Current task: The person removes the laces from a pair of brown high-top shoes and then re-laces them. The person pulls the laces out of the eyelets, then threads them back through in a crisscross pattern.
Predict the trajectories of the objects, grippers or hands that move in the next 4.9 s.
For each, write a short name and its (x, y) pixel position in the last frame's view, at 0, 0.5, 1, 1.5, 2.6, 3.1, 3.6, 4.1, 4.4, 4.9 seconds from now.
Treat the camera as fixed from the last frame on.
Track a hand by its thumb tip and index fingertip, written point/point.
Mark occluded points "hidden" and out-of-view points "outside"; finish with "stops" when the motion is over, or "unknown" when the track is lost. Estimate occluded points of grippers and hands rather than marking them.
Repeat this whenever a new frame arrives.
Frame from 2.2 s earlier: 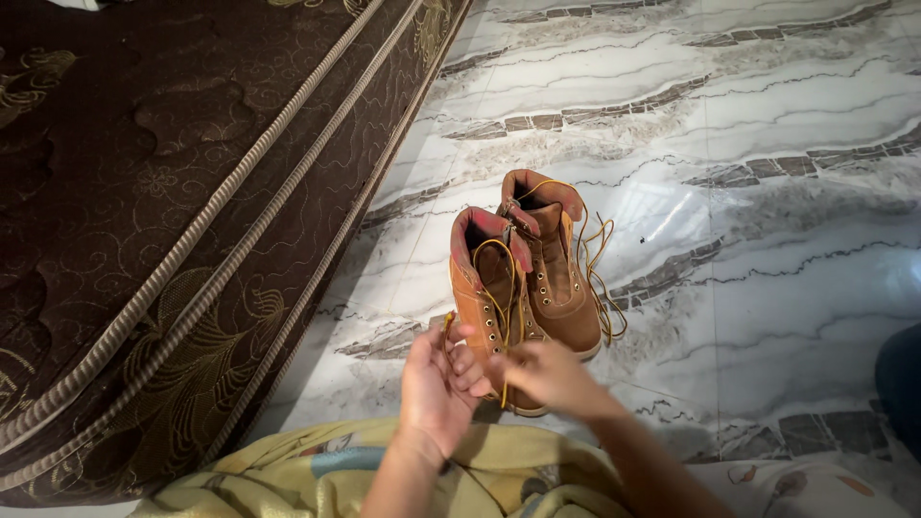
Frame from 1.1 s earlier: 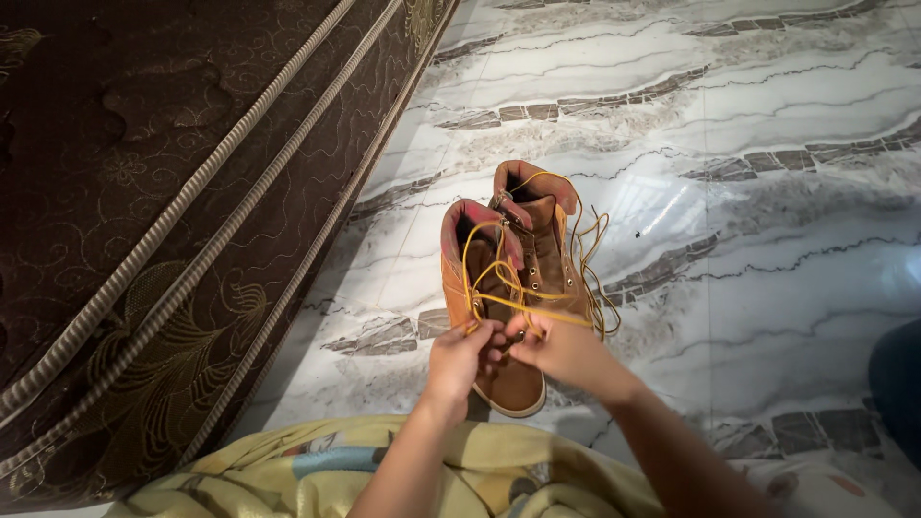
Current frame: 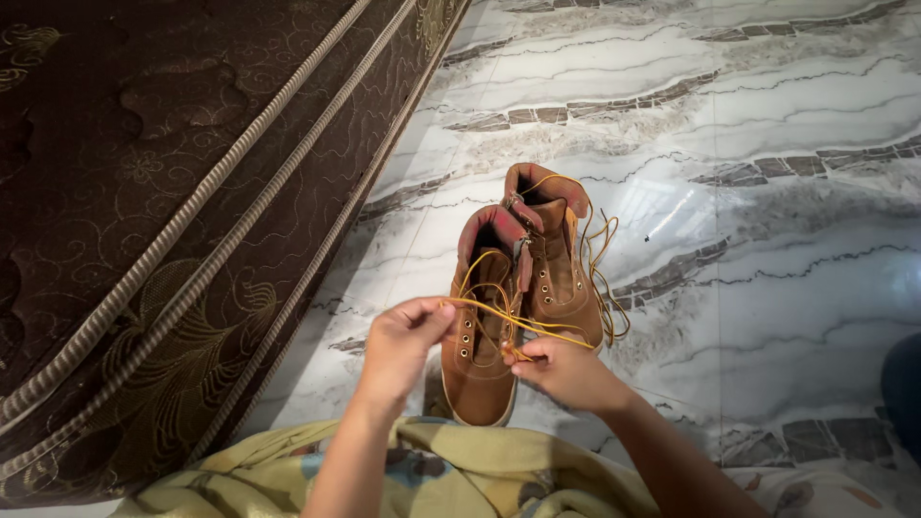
yellow shoelace: (504, 317) (514, 308) (558, 255) (752, 308) (494, 394) (487, 396) (492, 393) (504, 385) (501, 381) (489, 385)
left hand: (454, 307)/(463, 302) (447, 332)/(436, 338) (540, 373)/(517, 293) (420, 355)/(414, 352) (448, 328)/(480, 314) (458, 347)/(470, 332) (462, 340)/(464, 332) (465, 353)/(469, 335) (471, 351)/(469, 336) (466, 361)/(467, 342)
right hand: (513, 369)/(509, 365) (596, 325)/(593, 336) (583, 204)/(510, 242) outside (489, 344)/(491, 345) (490, 350)/(486, 355) (492, 341)/(480, 345) (496, 352)/(489, 348) stops

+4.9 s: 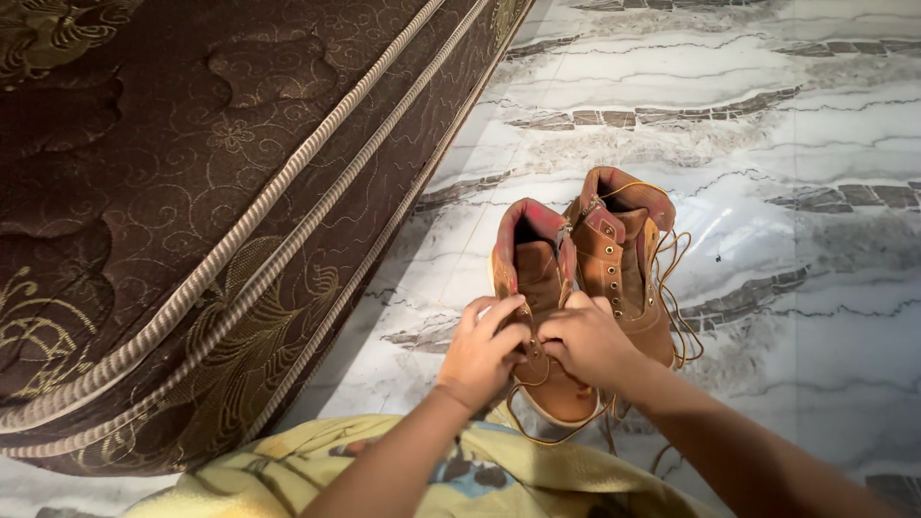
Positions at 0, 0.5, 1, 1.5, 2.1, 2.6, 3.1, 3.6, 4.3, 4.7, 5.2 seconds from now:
brown high-top shoe: (541, 309) (543, 314) (554, 333) (549, 324) (540, 322) stops
yellow shoelace: (544, 386) (529, 378) (545, 306) (481, 214) (520, 311) (491, 328) (443, 328) (482, 348) (458, 360) (459, 373) (481, 354)
left hand: (522, 359)/(527, 340) (495, 309)/(498, 307) (516, 247)/(487, 243) (496, 231)/(519, 293) (533, 370)/(533, 357) (465, 315)/(478, 322) (477, 324)/(478, 314) (482, 352)/(487, 356) (453, 357)/(458, 367) (473, 364)/(468, 383) (513, 378)/(494, 372)
right hand: (546, 349)/(544, 344) (540, 374)/(543, 316) (559, 280)/(549, 280) (545, 375)/(530, 307) (559, 323)/(547, 320) (570, 353)/(580, 362) (580, 354)/(581, 366) (595, 364)/(592, 380) (586, 366)/(584, 378) (582, 376)/(576, 371) (603, 369)/(596, 356)

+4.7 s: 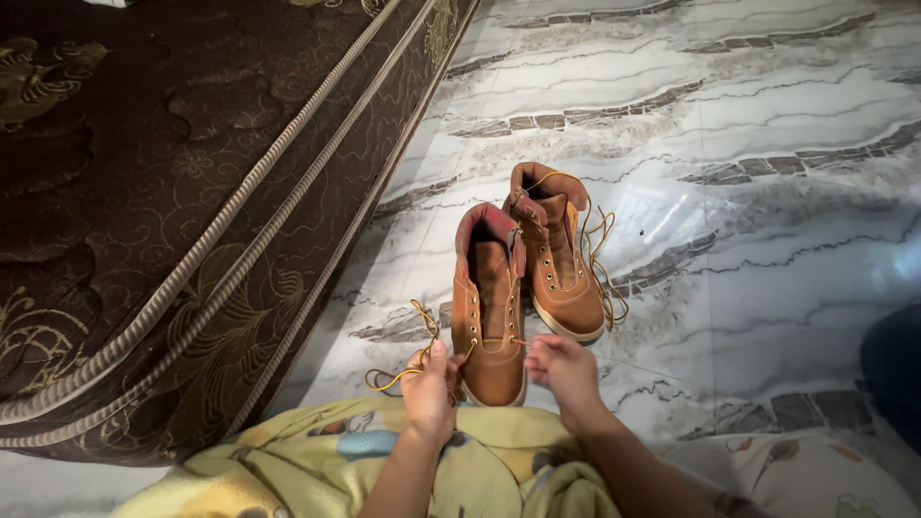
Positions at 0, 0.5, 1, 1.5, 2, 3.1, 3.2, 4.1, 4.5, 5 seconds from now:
yellow shoelace: (429, 353) (446, 333) (448, 332) (436, 342) (442, 333) (454, 341) (449, 342) (482, 254) (434, 322) (424, 336)
left hand: (440, 343)/(437, 360) (475, 351)/(459, 348) (472, 339)/(469, 344) (447, 334)/(460, 350) (470, 341)/(461, 342) (450, 343)/(462, 352) (442, 342)/(455, 346) (440, 293)/(394, 263) (502, 336)/(495, 331) (481, 342)/(479, 343)
right hand: (538, 345)/(534, 342) (554, 336)/(549, 326) (561, 333)/(556, 324) (558, 331)/(550, 323) (552, 329)/(542, 322) (537, 330)/(538, 326) (536, 332)/(537, 326) (578, 250)/(560, 245) (519, 304)/(511, 284) (534, 334)/(536, 333)

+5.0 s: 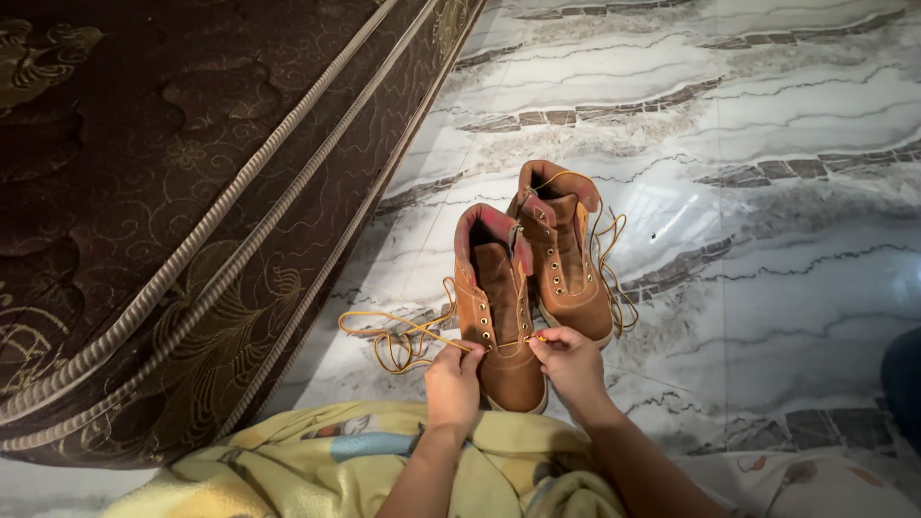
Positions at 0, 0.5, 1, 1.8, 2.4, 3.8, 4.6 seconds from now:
yellow shoelace: (417, 340) (417, 340) (415, 334) (537, 240) (471, 322) (483, 356) (478, 350)
left hand: (475, 347)/(473, 348) (477, 349)/(475, 347) (469, 298)/(481, 302) (498, 376)/(499, 395) (365, 336)/(364, 307) (522, 374)/(521, 364) (513, 316)/(515, 315)
right hand: (531, 339)/(534, 338) (530, 339)/(535, 333) (485, 347)/(480, 330) (604, 28)/(561, 38) outside (561, 304)/(553, 313) (543, 311)/(544, 305)

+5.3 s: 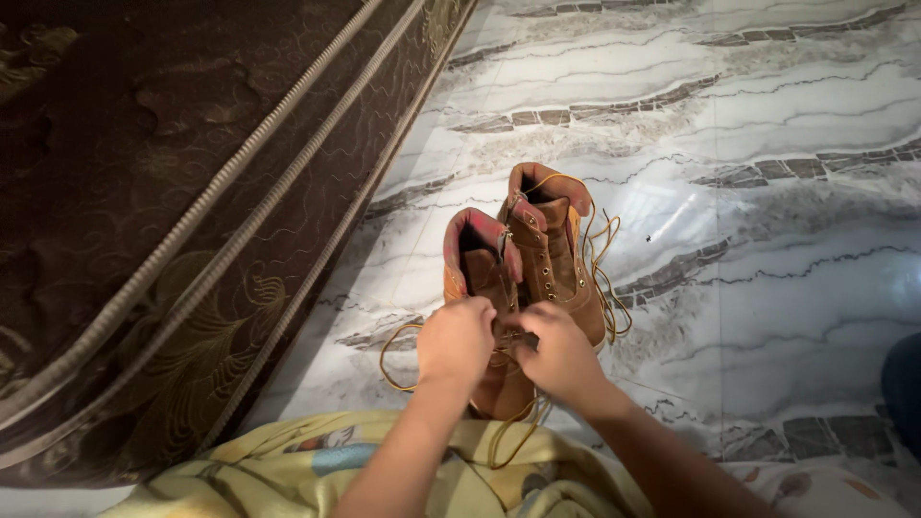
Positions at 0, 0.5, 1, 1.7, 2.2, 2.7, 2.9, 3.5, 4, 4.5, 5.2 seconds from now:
brown high-top shoe: (486, 308) (489, 307) (485, 309) (504, 332) (500, 357) (500, 357) (500, 354) (498, 353) (497, 364) (502, 348) (502, 348)
yellow shoelace: (489, 377) (504, 377) (501, 386) (495, 316) (545, 209) (510, 264) (510, 277) (547, 145) (480, 251) (426, 271) (489, 273)
left hand: (490, 317)/(486, 324) (492, 339)/(499, 336) (476, 350)/(482, 343) (461, 241)/(458, 241) (547, 341)/(552, 325) (519, 284)/(532, 296) (516, 276)/(532, 289) (492, 69)/(538, 85) (422, 208)/(455, 196) (244, 177)/(258, 163) (505, 298)/(513, 303)
right hand: (523, 342)/(510, 319) (525, 334)/(520, 316) (523, 336)/(502, 315) (521, 311)/(534, 315) (589, 73)/(539, 138) (535, 381)/(539, 345) (507, 407)/(528, 349) (513, 376)/(525, 330) (501, 351)/(488, 317) (494, 321)/(503, 327) (525, 279)/(511, 254)

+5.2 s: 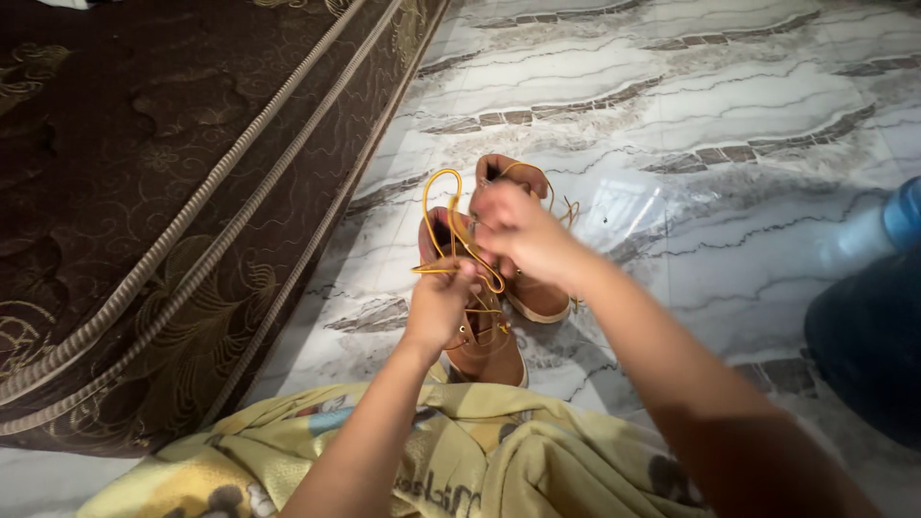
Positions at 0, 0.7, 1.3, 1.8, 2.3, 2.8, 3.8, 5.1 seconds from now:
yellow shoelace: (460, 245) (469, 166) (474, 241) (489, 238) (557, 173) (505, 299) (502, 342) (518, 259)
left hand: (476, 267)/(484, 273) (448, 175)/(472, 183) (475, 225)/(477, 248) (482, 279)/(488, 295) (459, 194)/(452, 173) (497, 362)/(473, 330) (510, 392)/(507, 391) (606, 250)/(606, 233)
right hand: (489, 245)/(477, 226) (493, 355)/(482, 301) (486, 339)/(484, 321) (547, 150)/(517, 165) (608, 160)/(582, 177) (546, 287)/(524, 281) (572, 373)/(565, 381) (576, 197)/(564, 218)

